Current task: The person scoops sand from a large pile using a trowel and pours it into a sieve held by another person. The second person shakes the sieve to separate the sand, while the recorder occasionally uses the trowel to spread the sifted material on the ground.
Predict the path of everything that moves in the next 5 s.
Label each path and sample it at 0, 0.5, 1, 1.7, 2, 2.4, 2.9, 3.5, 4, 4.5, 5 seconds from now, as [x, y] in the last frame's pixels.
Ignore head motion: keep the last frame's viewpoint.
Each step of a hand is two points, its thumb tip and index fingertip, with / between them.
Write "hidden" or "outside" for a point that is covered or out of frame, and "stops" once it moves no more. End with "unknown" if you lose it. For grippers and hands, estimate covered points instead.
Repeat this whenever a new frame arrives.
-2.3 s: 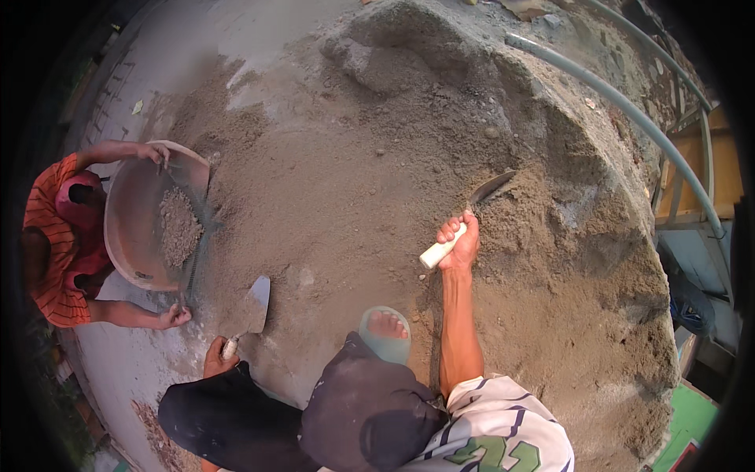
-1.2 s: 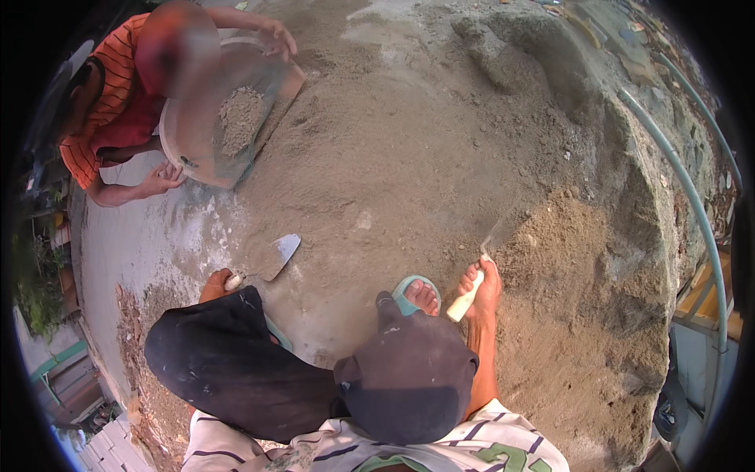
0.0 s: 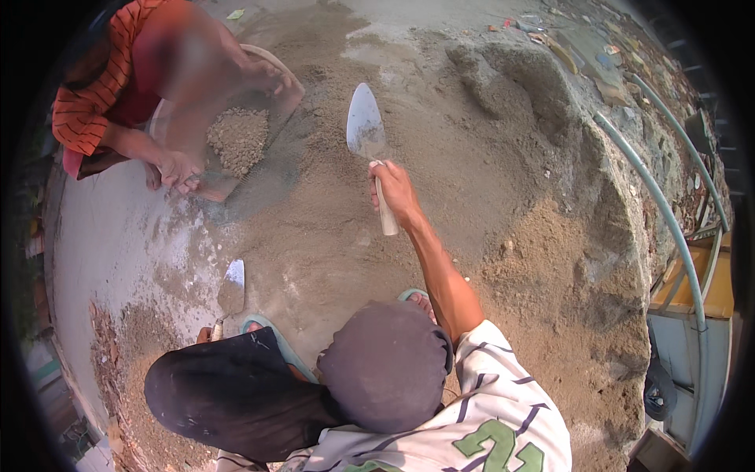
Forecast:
pointed steel trowel with cream handle: [373, 156] [512, 281] [491, 287] [577, 273] [625, 321] [565, 335] outside [544, 384] [610, 392] [622, 346] [577, 332]
small steel trowel with dirty pale handle: [230, 300] [211, 292] stops
left hand: [229, 337]/[221, 329] [223, 330]/[217, 324] [213, 333]/[210, 329] [220, 290]/[220, 290] [220, 277]/[222, 280] [256, 177]/[250, 167] [290, 246]/[305, 234] [321, 237]/[334, 225] [279, 227]/[290, 212] [262, 220]/[271, 206] [268, 211]/[272, 197]
right hand: [372, 172]/[375, 179] [515, 293]/[508, 299] [489, 295]/[483, 302] [560, 288]/[563, 296] [619, 321]/[616, 328] [555, 353]/[558, 359] outside [546, 391]/[548, 394] [606, 393]/[605, 399] [607, 357]/[608, 363] [576, 337]/[579, 342]

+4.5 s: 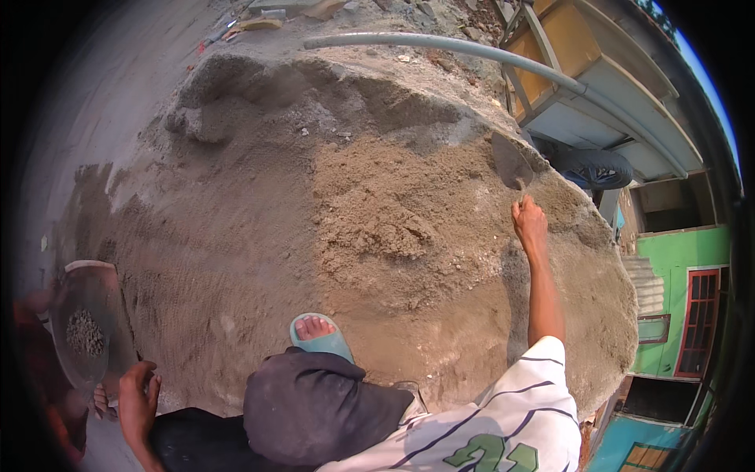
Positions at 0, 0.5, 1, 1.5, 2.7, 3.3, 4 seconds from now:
pointed steel trowel with cream handle: [520, 184] [470, 212] [456, 137] [428, 98] [494, 200] [411, 259] [154, 280]
left hand: [154, 382]/[149, 369] [152, 372]/[147, 361] [159, 363]/[153, 352] [155, 362]/[148, 351] [154, 380]/[146, 368] [162, 432]/[150, 417] [190, 460]/[176, 450]
right hand: [515, 206]/[523, 209] [472, 217]/[480, 217] [454, 145]/[463, 145] [438, 109]/[447, 112] [487, 227]/[495, 231] [409, 259]/[417, 266] [171, 295]/[182, 284]

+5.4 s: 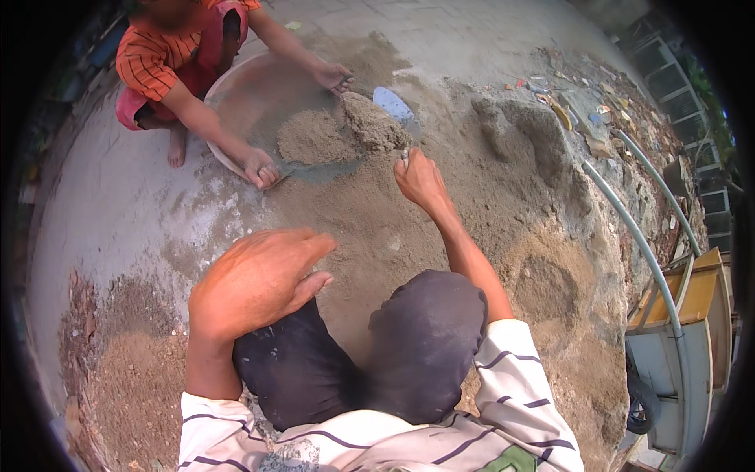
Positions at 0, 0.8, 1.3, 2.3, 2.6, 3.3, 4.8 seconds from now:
pointed steel trowel with cream handle: [403, 142] [509, 269] [387, 125] [447, 190] [428, 160] [509, 258] [504, 258]
left hand: [318, 283]/[328, 246] [325, 268]/[331, 236] [329, 267]/[330, 234] [338, 272]/[340, 238] [331, 258]/[332, 225] [339, 260]/[339, 231] [339, 265]/[344, 236]
right hand: [410, 167]/[421, 171] [499, 267]/[500, 279] [391, 152]/[402, 153] [443, 202]/[447, 211] [421, 181]/[425, 188] [504, 259]/[503, 268] [498, 259]/[501, 270]

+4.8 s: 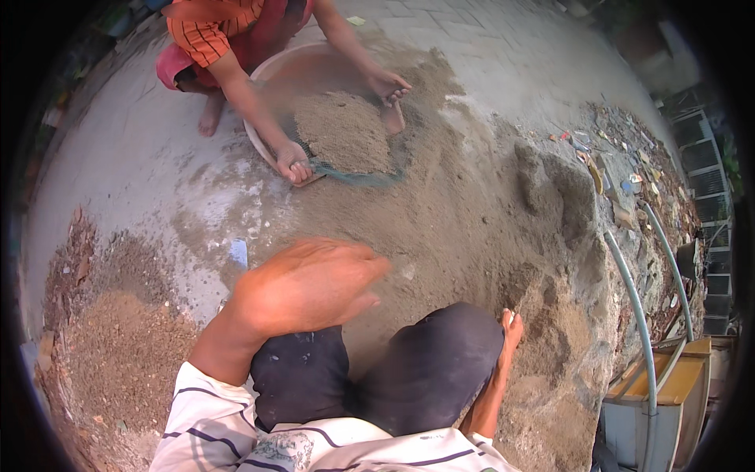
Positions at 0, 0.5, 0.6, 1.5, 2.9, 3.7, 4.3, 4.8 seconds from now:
pointed steel trowel with cream handle: [513, 310] [463, 212] [473, 275] [512, 284] [447, 299] [393, 247] [470, 211] [473, 264]
left hand: [366, 301]/[376, 270] [363, 290]/[369, 256] [364, 292]/[370, 259] [371, 297]/[375, 268] [367, 285]/[374, 254] [361, 317]/[369, 280] [372, 293]/[379, 261] [374, 293]/[377, 261]
right hand: [508, 310]/[507, 320] [456, 231]/[456, 239] [473, 287]/[466, 293] [503, 287]/[500, 297] [455, 312]/[444, 314] [395, 251]/[388, 259] [475, 221]/[467, 227] [474, 272]/[464, 275]

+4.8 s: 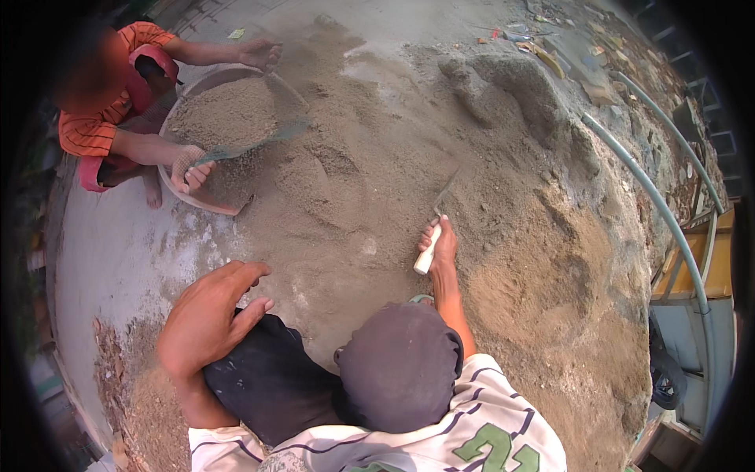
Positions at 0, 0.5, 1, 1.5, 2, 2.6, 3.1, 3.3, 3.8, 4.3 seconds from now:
pointed steel trowel with cream handle: [438, 210] [449, 256] [445, 250] [315, 224] [372, 252] [422, 269] [450, 289] [454, 307] [472, 292] [414, 139]
left hand: [269, 312]/[264, 278] [265, 326]/[261, 290] [263, 335]/[259, 300] [260, 378]/[254, 338] [261, 338]/[261, 300] [268, 304]/[270, 271] [267, 287]/[270, 257] [274, 283]/[280, 254] [279, 281]/[282, 251] [259, 299]/[255, 270]
right hand: [442, 218]/[432, 226] [450, 262]/[437, 268] [447, 256]/[437, 264] [317, 229]/[317, 241] [377, 264]/[382, 273] [433, 277]/[431, 287] [447, 307]/[445, 312] [453, 322]/[452, 328] [465, 303]/[464, 308] [418, 144]/[415, 154]

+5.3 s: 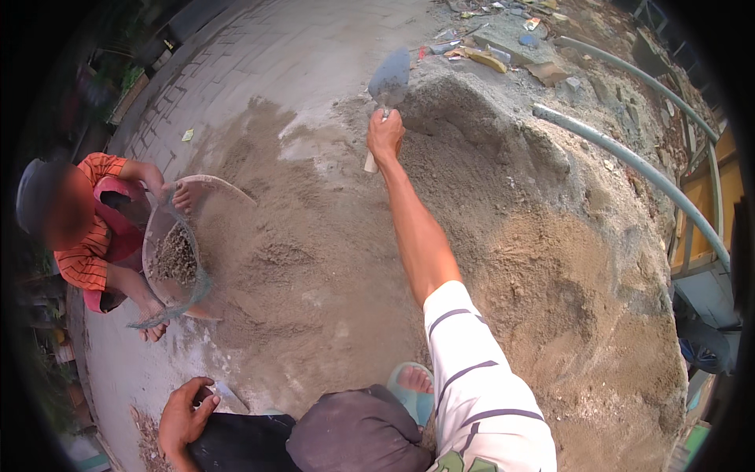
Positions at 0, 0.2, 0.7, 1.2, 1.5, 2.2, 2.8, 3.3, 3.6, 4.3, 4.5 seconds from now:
pointed steel trowel with cream handle: [386, 105] [442, 134] [494, 215] [412, 146] [491, 210] [386, 143] [354, 172] [410, 193] [476, 224] [424, 204] [456, 229]
left hand: [216, 401]/[210, 384] [218, 384]/[212, 370] [214, 412]/[207, 395] [217, 390]/[211, 377] [213, 412]/[204, 393] [214, 394]/[207, 382] [211, 423]/[201, 405] [214, 401]/[206, 383] [214, 420]/[205, 402] [217, 425]/[206, 402] [210, 426]/[200, 406]
right hand: [392, 113]/[394, 123] [442, 130]/[431, 137] [485, 219]/[478, 221] [410, 143]/[404, 151] [488, 208]/[484, 212] [384, 139]/[380, 147] [360, 175]/[359, 182] [409, 196]/[404, 202] [476, 227]/[470, 234] [429, 207]/[427, 213] [458, 232]/[454, 242]

